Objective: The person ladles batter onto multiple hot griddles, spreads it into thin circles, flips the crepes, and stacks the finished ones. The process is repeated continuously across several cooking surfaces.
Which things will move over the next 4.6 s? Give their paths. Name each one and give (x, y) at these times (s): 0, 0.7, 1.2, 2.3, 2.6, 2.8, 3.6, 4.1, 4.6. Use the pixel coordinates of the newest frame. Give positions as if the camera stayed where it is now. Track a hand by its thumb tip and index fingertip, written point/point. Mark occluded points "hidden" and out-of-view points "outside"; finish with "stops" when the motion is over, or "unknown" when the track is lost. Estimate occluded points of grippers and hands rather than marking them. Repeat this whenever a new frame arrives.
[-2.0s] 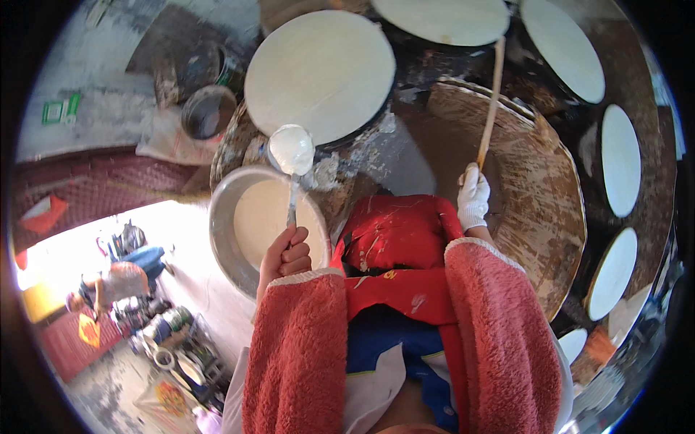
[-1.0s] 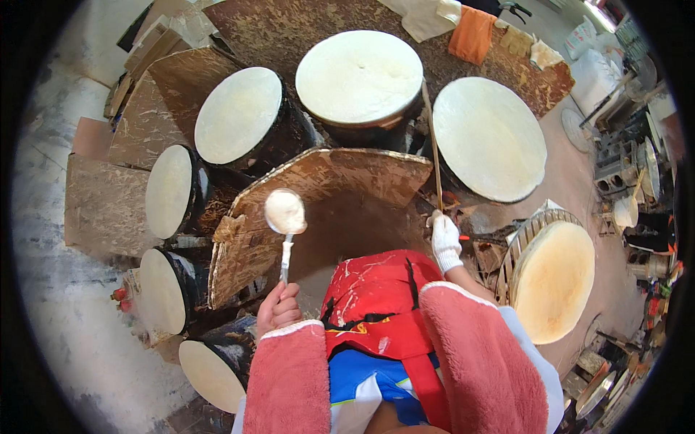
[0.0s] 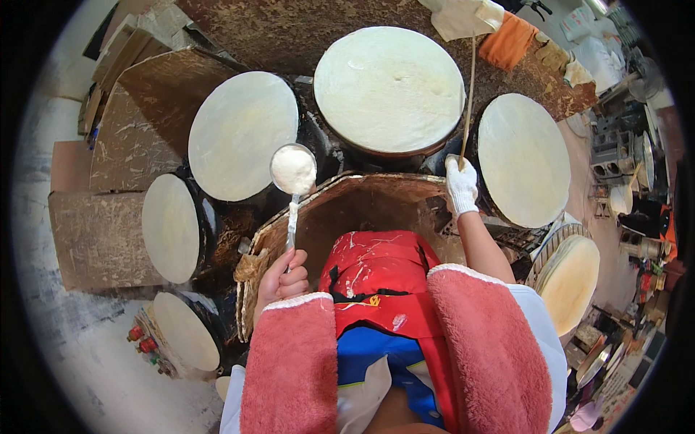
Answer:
metal ladle: (294, 197) (262, 165) (309, 176) (282, 152) (391, 221) (382, 216) (466, 200) (479, 227) (311, 358)
long wooden spreader stick: (469, 103) (362, 96) (521, 195) (516, 162) (466, 164) (491, 137) (580, 344) (515, 314) (364, 235)
thin round crepe: (523, 159) (523, 159) (523, 159) (523, 159) (523, 159) (522, 156) (566, 281) (558, 279) hidden
left hand: (291, 248)/(289, 266) (243, 226)/(239, 244) (284, 214)/(278, 230) (302, 268)/(292, 288) (361, 262)/(357, 279) (358, 266)/(352, 283) (429, 234)/(423, 250) (450, 274)/(445, 290) (337, 364)/(350, 373)
right hand: (450, 160)/(451, 158) (367, 163)/(363, 161) (489, 217)/(489, 220) (502, 230)/(515, 222) (509, 208)/(509, 200) (536, 196)/(534, 192) (560, 333)/(558, 330) (551, 347)/(544, 343) (427, 270)/(420, 248)

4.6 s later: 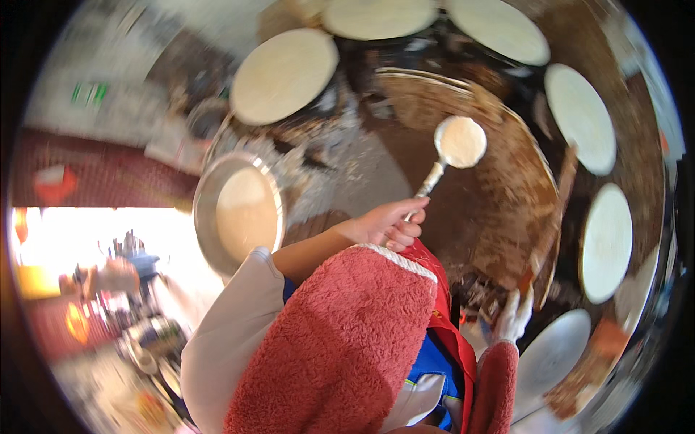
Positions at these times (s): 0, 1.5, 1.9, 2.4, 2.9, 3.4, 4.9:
metal ladle: (441, 166) (106, 229) (196, 252) (222, 258) (216, 249) (304, 215) (599, 373)
long wooden spreader stick: (549, 228) (156, 193) (254, 229) (247, 233) (218, 190) (420, 179) (549, 377)
left hand: (426, 200)/(411, 219) (125, 247)/(131, 264) (196, 259)/(196, 272) (226, 266)/(226, 280) (230, 261)/(231, 276) (305, 246)/(292, 259) (590, 365)/(592, 357)
right hand: (516, 292)/(530, 281) (215, 221)/(186, 202) (318, 233)/(295, 227) (311, 244)/(290, 236) (281, 240)/(280, 244) (415, 263)/(419, 247) (531, 366)/(528, 362)

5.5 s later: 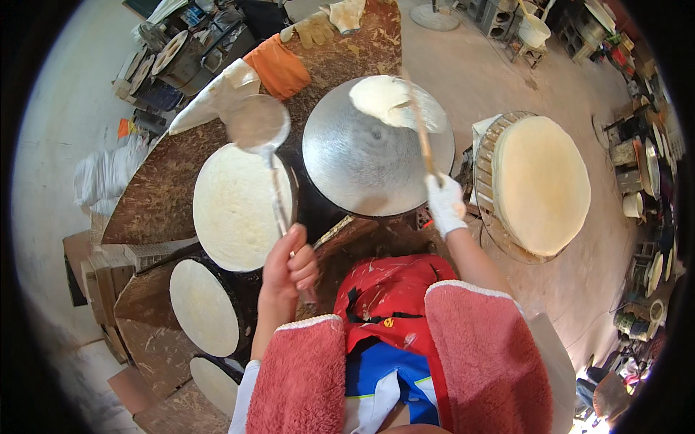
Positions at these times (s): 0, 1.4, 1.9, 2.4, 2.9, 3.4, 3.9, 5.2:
metal ladle: (271, 168) (261, 250) (274, 294) (264, 291) (233, 308) (219, 316) (215, 303) (285, 269)
long wooden spreader stick: (420, 128) (366, 145) (367, 155) (369, 176) (356, 184) (357, 196) (391, 191) (399, 218)
left hand: (295, 226)/(291, 251) (302, 288)/(316, 306) (320, 324)/(337, 338) (305, 325)/(318, 341) (269, 341)/(275, 359) (252, 346)/(259, 362) (248, 336)/(255, 353) (317, 315)/(324, 338)
right hand: (428, 174)/(430, 170) (425, 155)/(418, 147) (431, 152)/(423, 146) (437, 185)/(429, 174) (366, 245)/(370, 248) (355, 231)/(348, 241) (391, 220)/(375, 226) (445, 247)/(436, 263)

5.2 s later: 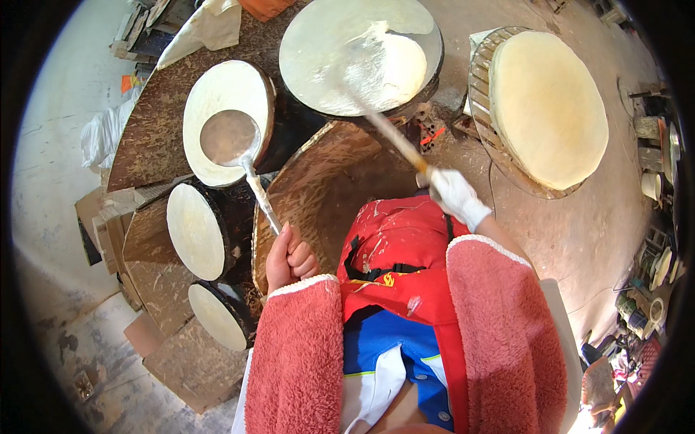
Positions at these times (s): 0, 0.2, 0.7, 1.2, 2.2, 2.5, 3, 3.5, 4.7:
metal ladle: (250, 174) (263, 168) (251, 150) (329, 79) (279, 82) (255, 148) (267, 314) outside outside
long wooden spreader stick: (386, 128) (431, 97) (443, 79) (441, 76) hidden hidden (272, 175) (290, 332) (216, 376)
thin round crepe: (339, 402) (339, 402) (339, 402) (339, 402) (339, 402) (339, 402) (339, 402) (339, 402) (260, 376)
left hand: (283, 224)/(287, 249) (296, 221)/(302, 246) (292, 204)/(295, 231) (335, 103)/(338, 114) (279, 123)/(276, 140) (267, 183)/(267, 201) (292, 320)/(299, 328) (386, 431)/(395, 428) outside
right hand: (437, 162)/(428, 181) (469, 152)/(459, 169) (463, 119)/(456, 134) (444, 91)/(443, 102) (414, 109)/(420, 116) (437, 124)/(434, 117) (346, 177)/(345, 172) (323, 311)/(321, 300) (240, 374)/(242, 370)

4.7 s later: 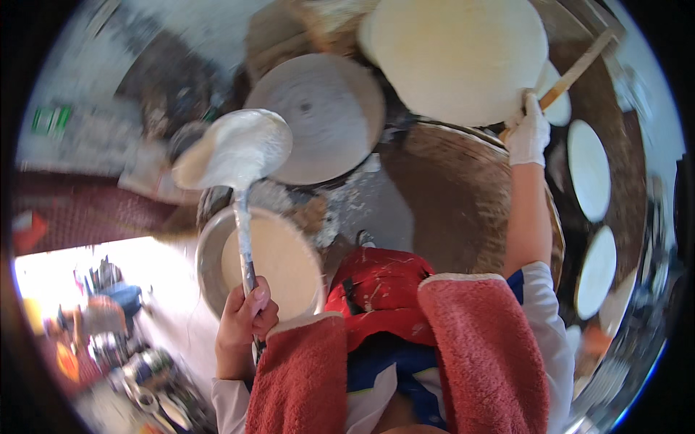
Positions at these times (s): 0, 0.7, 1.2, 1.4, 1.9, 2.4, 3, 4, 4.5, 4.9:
metal ladle: (241, 206) (496, 321) (514, 370) (514, 370) (430, 274) (252, 278) (213, 314) (229, 343) (225, 277) (289, 118)
long wooden spreader stick: (565, 82) outside outside outside (513, 295) (265, 255) (244, 300) (249, 196) (362, 143) (344, 109)
thin round crepe: (456, 54) (523, 410) (430, 432) (430, 432) hidden hidden hidden hidden hidden hidden
left hand: (259, 286)/(259, 308) (463, 326)/(455, 337) (499, 370)/(494, 379) (494, 373)/(490, 382) (411, 302)/(401, 323) (270, 292)/(270, 302) (221, 315)/(227, 330) (250, 351)/(257, 364) (238, 295)/(241, 316) (307, 123)/(302, 140)
right hand: (529, 94)/(526, 98) outside outside outside (479, 352)/(482, 345) (308, 269)/(310, 263) (298, 315)/(305, 312) (351, 241)/(336, 229) (410, 211)/(408, 194) (379, 171)/(376, 158)

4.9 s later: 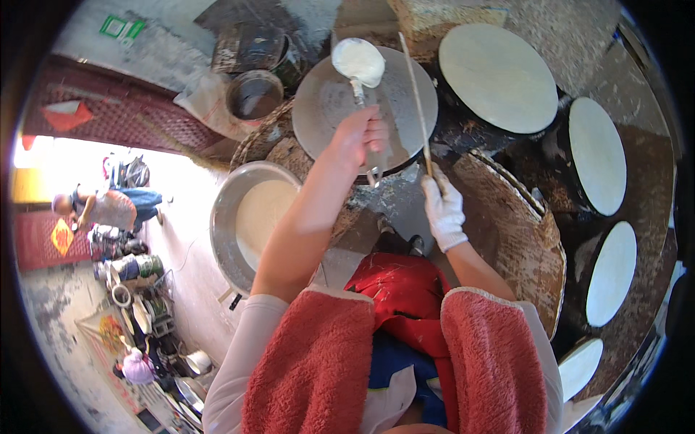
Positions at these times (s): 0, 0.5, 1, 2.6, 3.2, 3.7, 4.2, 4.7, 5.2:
metal ladle: (361, 98) (270, 63) (241, 93) (244, 244) (250, 257) (215, 270) (208, 276) (208, 263) (222, 246)
long wooden spreader stick: (418, 109) (416, 103) (407, 96) (348, 103) (343, 124) (355, 142) (373, 153) (369, 143) (383, 156)
left hand: (376, 109)/(366, 123) (294, 103)/(297, 114) (254, 128)/(250, 148) (287, 264)/(299, 281) (291, 274)/(299, 293) (246, 291)/(251, 309) (235, 295)/(238, 312) (234, 284)/(236, 302) (247, 273)/(248, 293)
right hand: (428, 182)/(431, 168) (411, 149)/(412, 145) (406, 141)/(409, 140) (403, 111)/(400, 110) (402, 133)/(398, 128) (370, 213)/(375, 220) (360, 196)/(356, 207) (370, 182)/(362, 195) (402, 203)/(391, 215)

